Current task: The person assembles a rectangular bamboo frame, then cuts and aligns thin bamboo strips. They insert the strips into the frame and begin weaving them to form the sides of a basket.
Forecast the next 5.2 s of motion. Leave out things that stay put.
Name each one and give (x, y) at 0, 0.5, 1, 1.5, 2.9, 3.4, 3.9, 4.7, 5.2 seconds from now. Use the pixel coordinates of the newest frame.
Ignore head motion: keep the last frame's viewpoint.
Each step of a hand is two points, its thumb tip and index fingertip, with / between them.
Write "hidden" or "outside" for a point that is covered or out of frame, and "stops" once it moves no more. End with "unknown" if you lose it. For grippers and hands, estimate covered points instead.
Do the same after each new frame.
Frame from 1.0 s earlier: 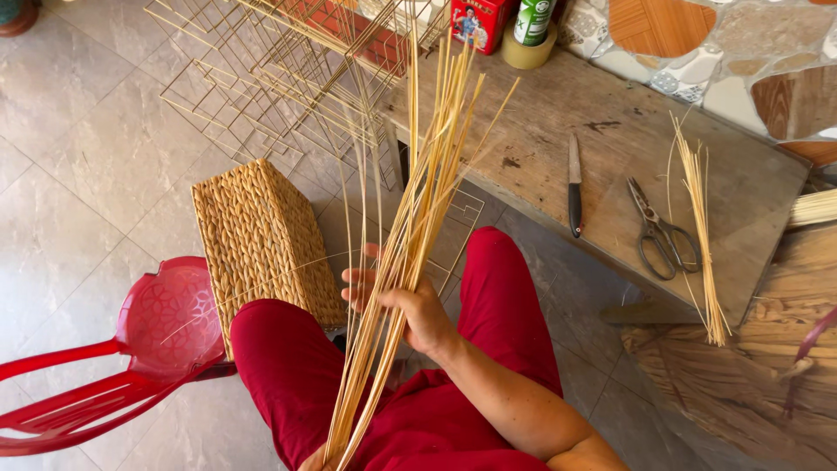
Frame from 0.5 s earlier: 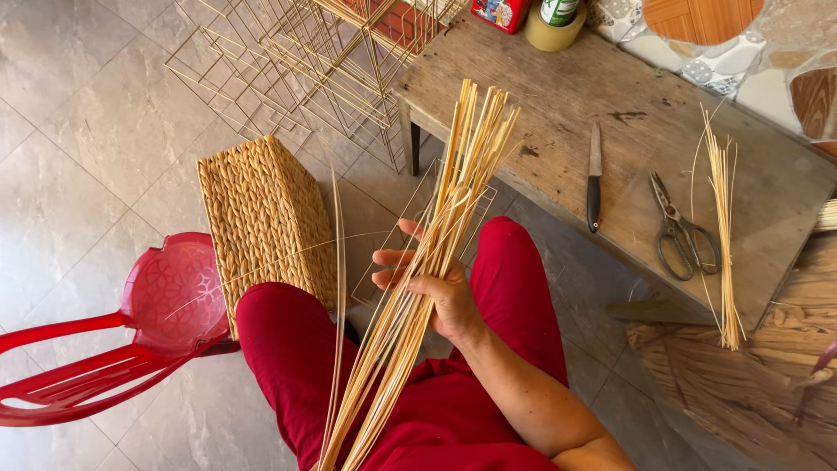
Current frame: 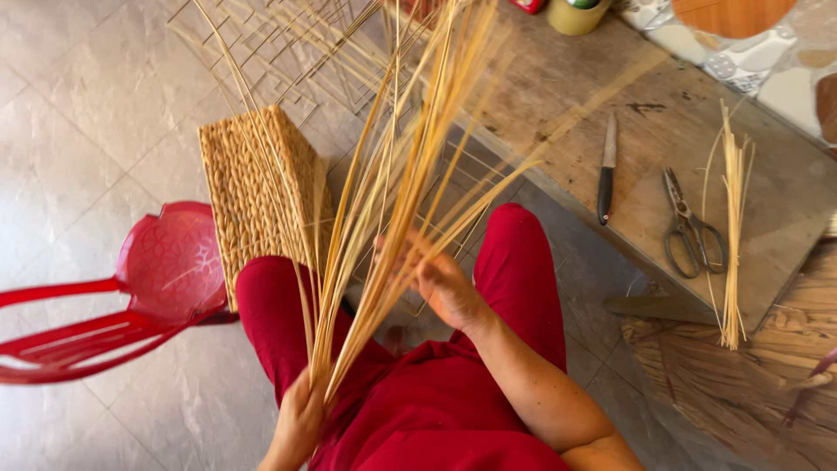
bundle of long thin bamboo strips: (405, 216) (445, 161) (489, 83) (569, 129) (586, 136) stops
bundle of long thin bamboo strips: (347, 222) (373, 190) (194, 233) (215, 235) (344, 216) (428, 177) (409, 148) (478, 120) (716, 26)
left hand: (327, 376)/(335, 375) (399, 296)/(411, 296) (298, 295)/(309, 294) (310, 300)/(318, 288) (370, 301)/(384, 306) (424, 314)/(429, 322) (414, 294)/(424, 294) (469, 253)/(479, 250) (566, 269)/(576, 259)
right hand: (426, 270)/(390, 230) (405, 258)/(396, 249) (533, 186)/(526, 175) (627, 191)/(636, 186) (615, 172)/(632, 154) (410, 224)/(400, 232) (402, 193)/(404, 222) (464, 229)/(447, 228) (754, 107)/(767, 112)

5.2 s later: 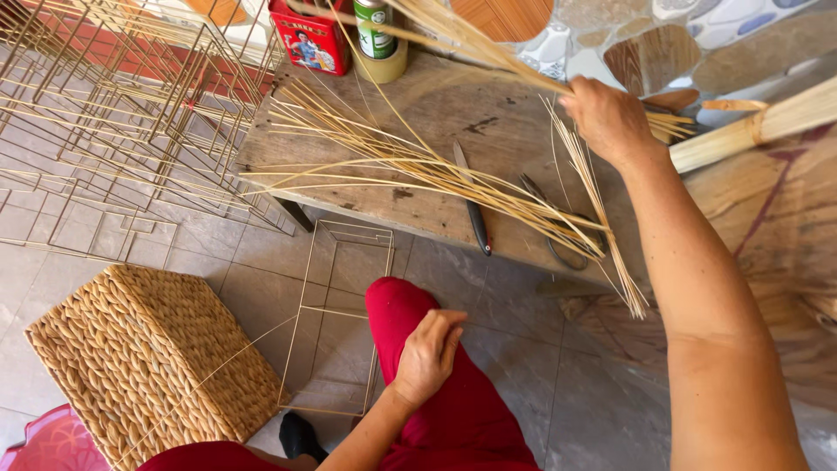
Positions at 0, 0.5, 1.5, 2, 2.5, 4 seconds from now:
bundle of long thin bamboo strips: (438, 173) (438, 173) (438, 173) (438, 173) (430, 171) (236, 317)
bundle of long thin bamboo strips: (490, 55) (564, 89) (560, 108) stops
left hand: (462, 332)/(467, 319) (459, 323)/(460, 316) (464, 327)/(466, 318) (462, 329)/(462, 323) (449, 341)/(449, 338) (304, 365)/(306, 360)
right hand: (562, 103)/(575, 102) (604, 125)/(609, 124) (530, 128)/(527, 110) (506, 199)/(516, 169) (498, 197)/(504, 186) (322, 296)/(321, 289)

